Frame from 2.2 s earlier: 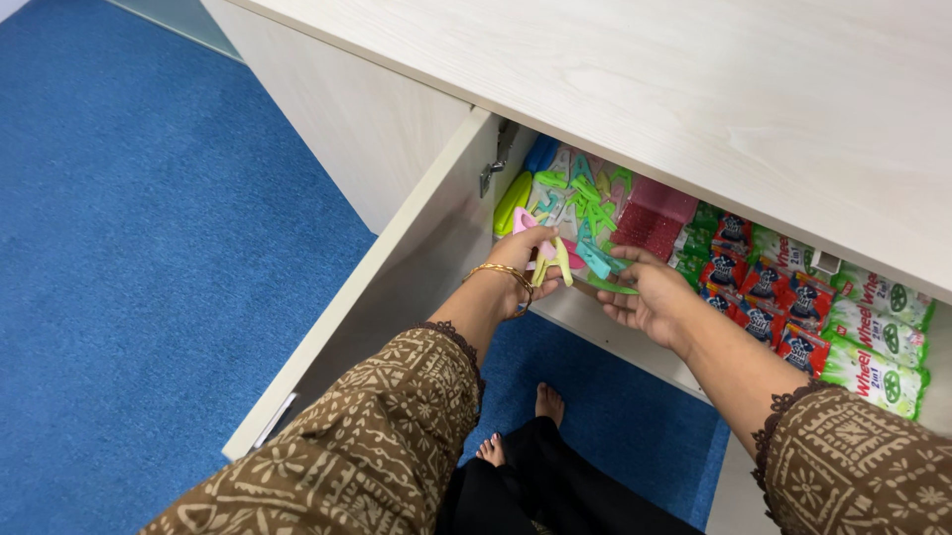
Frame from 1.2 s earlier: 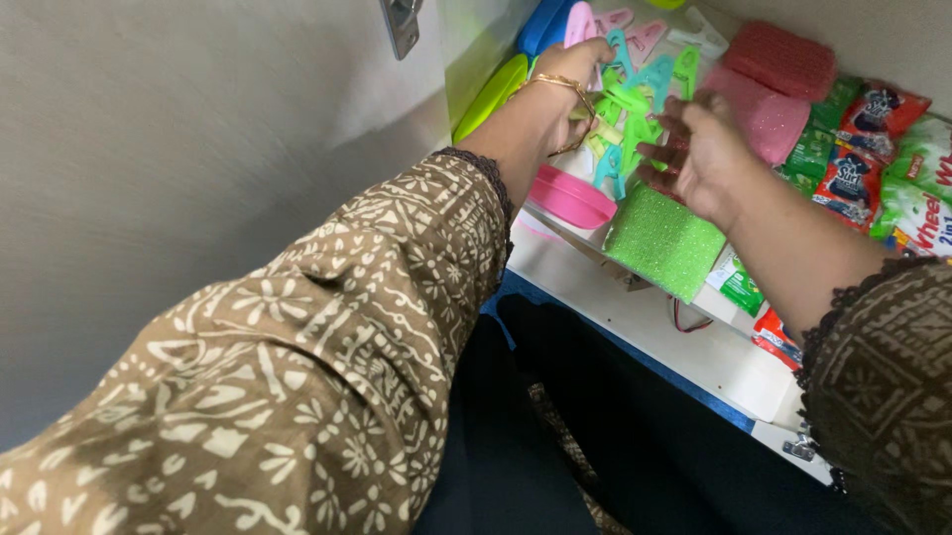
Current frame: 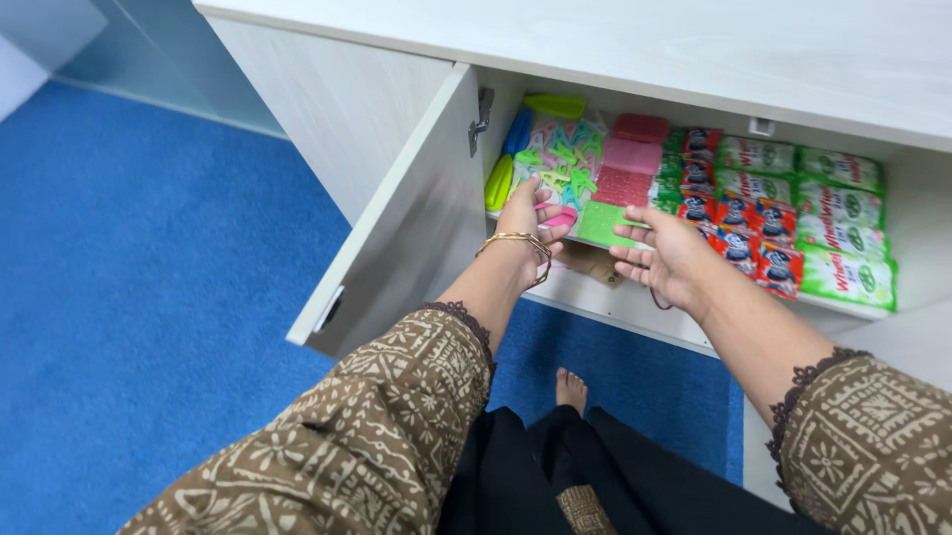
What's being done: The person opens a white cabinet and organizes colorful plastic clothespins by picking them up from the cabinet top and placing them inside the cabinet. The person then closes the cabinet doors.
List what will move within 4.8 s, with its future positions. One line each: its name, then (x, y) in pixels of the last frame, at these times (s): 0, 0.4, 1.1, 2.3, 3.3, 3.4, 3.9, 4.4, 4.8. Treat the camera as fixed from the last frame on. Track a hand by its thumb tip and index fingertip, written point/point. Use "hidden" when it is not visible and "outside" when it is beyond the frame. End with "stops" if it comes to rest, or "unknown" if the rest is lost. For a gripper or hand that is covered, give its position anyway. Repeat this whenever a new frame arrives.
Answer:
white cabinet door: (409, 230) (409, 230) (409, 230) (407, 284) (498, 273) (522, 259) (559, 225) (566, 211) (575, 211)
white cabinet door: (892, 349) (892, 349) (892, 349) (892, 349) (892, 349) (892, 349) (892, 349) outside outside
left hand: (534, 177)/(552, 193) (599, 228)/(613, 239) (722, 357)/(740, 358) (338, 284)/(310, 250) (559, 340)/(514, 304) (600, 327)/(552, 299) (731, 287)/(646, 235) (739, 266)/(637, 229) (739, 269)/(659, 223)
right hand: (632, 211)/(626, 217) (738, 272)/(726, 273) (946, 384)/(883, 384) (372, 277)/(369, 293) (580, 322)/(574, 318) (660, 330)/(650, 324) outside outside outside

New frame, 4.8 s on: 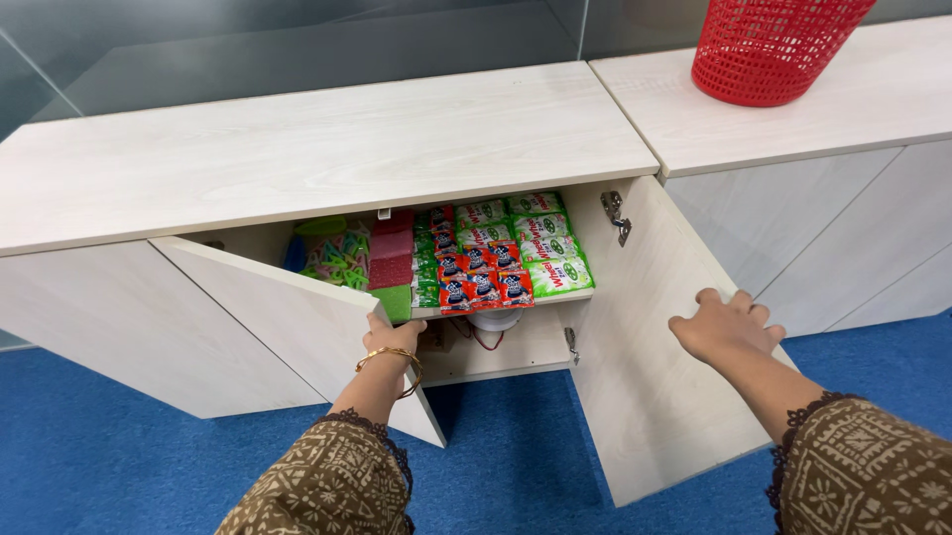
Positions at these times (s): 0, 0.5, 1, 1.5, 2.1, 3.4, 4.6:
white cabinet door: (297, 327) (301, 322) (299, 320) (254, 280) (253, 263) (230, 243) (226, 226)
white cabinet door: (672, 357) (660, 358) (564, 314) (532, 288) (525, 267) (523, 263) (540, 266)
left hand: (424, 325)/(366, 312) (423, 322)/(376, 302) (438, 320)/(394, 277) (381, 288)/(379, 266) (386, 270)/(370, 263) (371, 224)/(378, 237) (401, 210)/(402, 226)
right hand: (681, 329)/(704, 302) (679, 340)/(701, 341) (519, 303)/(553, 251) (463, 247)/(512, 248) (421, 224)/(478, 217) (388, 222)/(384, 238) (428, 195)/(429, 205)

